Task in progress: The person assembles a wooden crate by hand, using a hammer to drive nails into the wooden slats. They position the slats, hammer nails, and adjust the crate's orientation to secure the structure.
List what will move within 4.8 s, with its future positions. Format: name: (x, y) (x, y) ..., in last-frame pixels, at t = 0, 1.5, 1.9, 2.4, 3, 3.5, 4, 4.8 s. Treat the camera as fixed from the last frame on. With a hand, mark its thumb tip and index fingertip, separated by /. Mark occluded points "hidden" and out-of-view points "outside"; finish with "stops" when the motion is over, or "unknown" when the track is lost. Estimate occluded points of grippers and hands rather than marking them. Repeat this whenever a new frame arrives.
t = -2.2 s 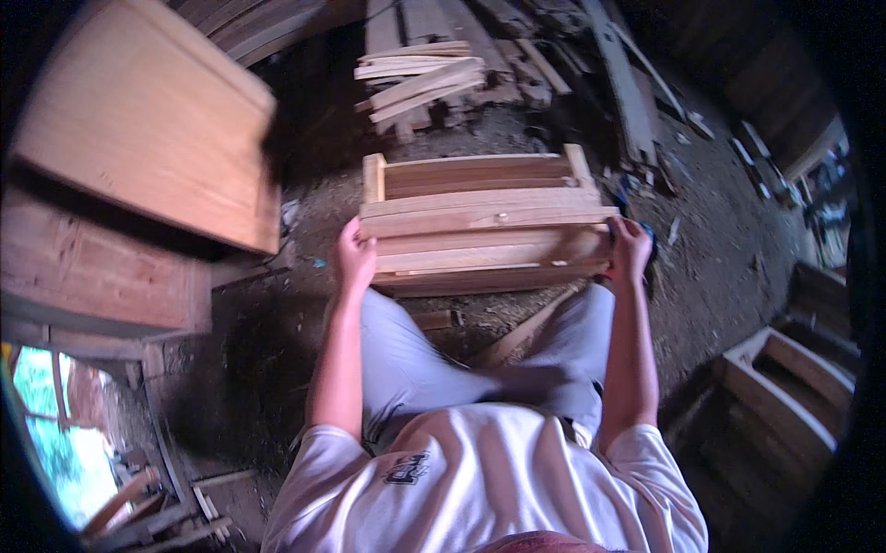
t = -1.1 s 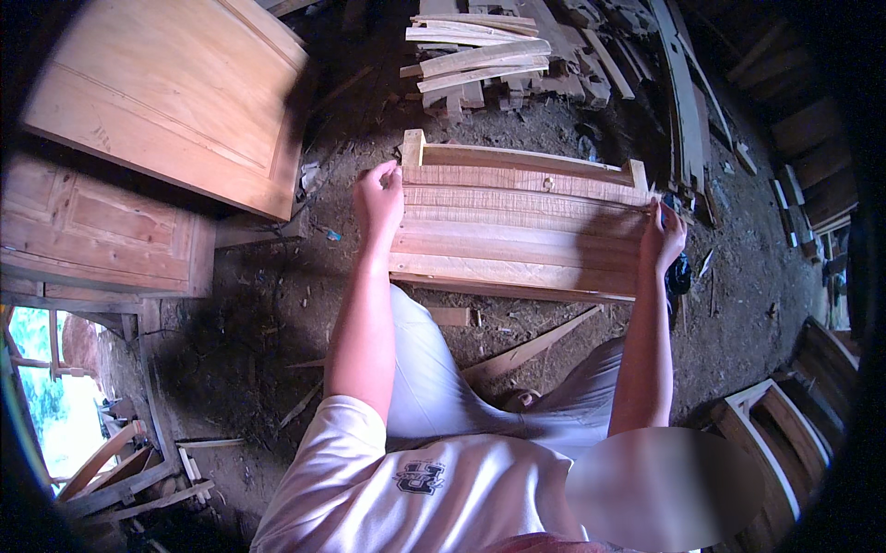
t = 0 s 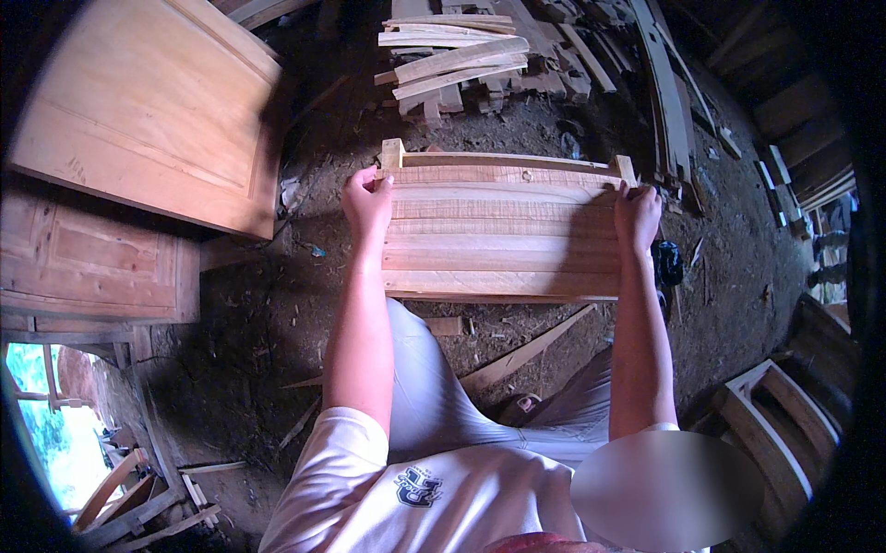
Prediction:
wooden slat with a knot: (509, 176) (490, 166) (501, 174) stops
pale wooden slat: hidden (485, 138) (501, 157) stops
right hand: (624, 184)/(642, 193) (567, 150)/(579, 152) (568, 163)/(580, 162) (560, 166)/(576, 156) (558, 185)/(562, 159) (569, 184)/(577, 158) (562, 186)/(573, 155) (559, 190)/(571, 157)

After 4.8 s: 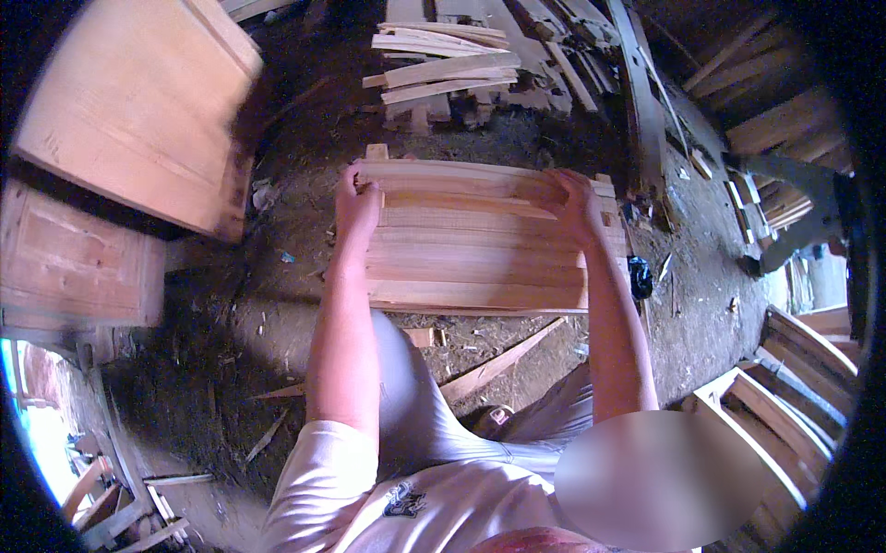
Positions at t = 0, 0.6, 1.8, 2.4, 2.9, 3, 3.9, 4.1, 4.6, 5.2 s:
wooden slat with a knot: (479, 187) (478, 186) (551, 278) (525, 265) (585, 282) (595, 283) (540, 265) (542, 264) (531, 268) (281, 422)
pale wooden slat: (480, 173) (480, 171) (552, 274) (528, 249) (585, 293) (595, 290) (547, 244) (548, 243) (530, 247) (287, 416)
left hand: (374, 185)/(363, 164) (371, 182)/(358, 163) (333, 168)/(338, 175) (308, 160)/(331, 171) (497, 309)/(496, 266) (507, 316)/(501, 281) (465, 256)/(476, 227) (468, 257)/(474, 229) (465, 286)/(449, 253) (252, 483)/(244, 486)
right hand: (538, 204)/(551, 172) (534, 205)/(547, 167) (605, 294)/(609, 284) (538, 279)/(544, 255) (576, 325)/(580, 296) (599, 319)/(611, 292) (580, 318)/(590, 301) (580, 339)/(594, 322) (552, 488)/(555, 480) (633, 479)/(631, 482)

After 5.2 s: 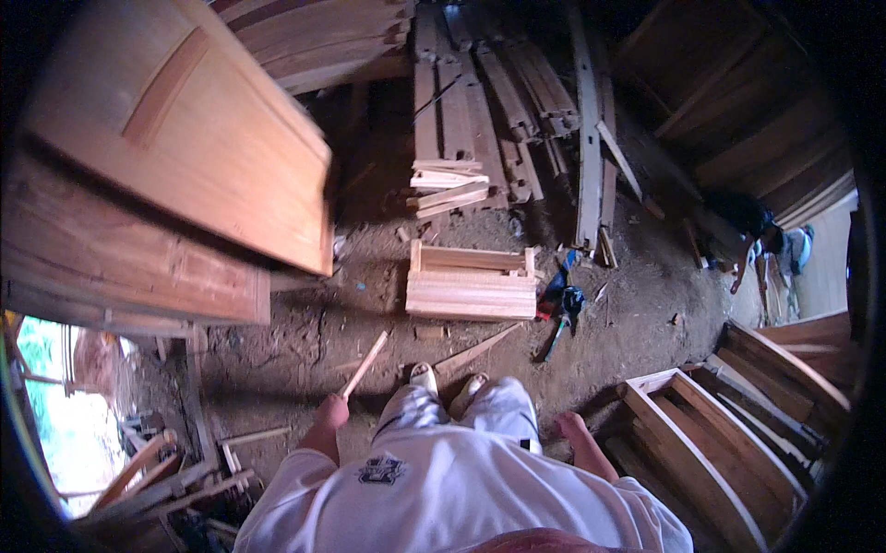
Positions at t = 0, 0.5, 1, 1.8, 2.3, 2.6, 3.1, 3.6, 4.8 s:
wooden slat with a knot: (364, 365) (429, 305) (453, 357) (389, 254) (410, 182) (403, 164) (455, 181) (510, 263) hidden
pale wooden slat: (367, 362) (424, 302) (449, 356) (386, 251) (405, 181) (399, 161) (446, 181) (503, 265) hidden
short wooden slat: hidden hidden hidden hidden hidden hidden hidden (432, 189) (456, 203)
left hand: (346, 395)/(338, 401) (403, 363)/(399, 367) (440, 425)/(439, 429) (204, 539)/(168, 522) (149, 511)/(109, 495) (110, 446)/(74, 427) (82, 351)/(58, 328) (90, 295)/(73, 271) (299, 463)/(304, 464)
right hand: (551, 420)/(552, 424) (536, 313)/(536, 307) (464, 282)/(459, 268) (413, 192)/(419, 173) (415, 131)/(414, 112) (429, 99)/(429, 80) (448, 110)/(446, 97) (463, 183)/(463, 175) (439, 210)/(440, 210)

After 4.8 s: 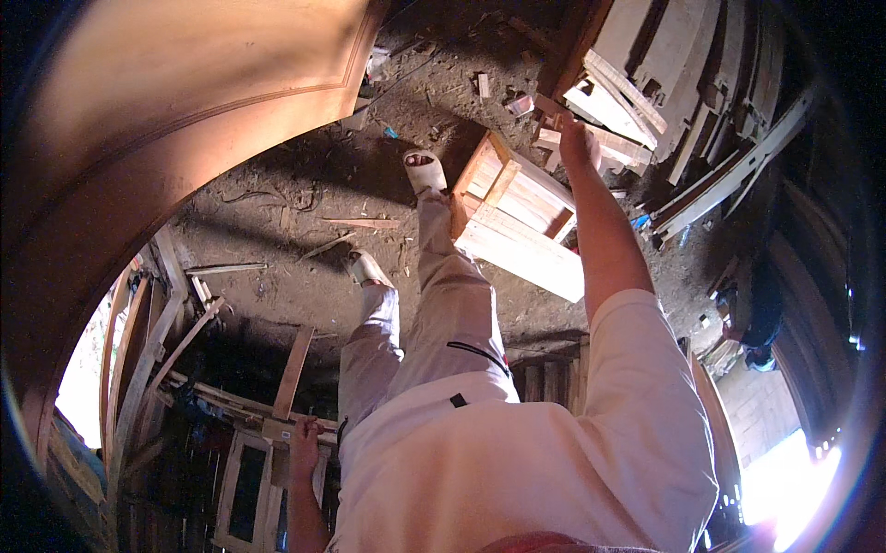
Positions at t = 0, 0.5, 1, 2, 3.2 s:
wooden slat with a knot: hidden hidden (445, 529) (206, 453) (102, 363)
pale wooden slat: hidden hidden (434, 523) (212, 449) (102, 363)
short wooden slat: (595, 134) (601, 149) (340, 454) (249, 340) (110, 325)
left hand: (313, 426)/(315, 419) (317, 398)/(318, 391) (341, 433)/(296, 407) (260, 369)/(272, 365) (133, 355)/(123, 346)
right hand: (567, 126)/(567, 121) (605, 186)/(608, 162) (372, 509)/(343, 489) (146, 419)/(135, 405) (70, 375)/(66, 369)

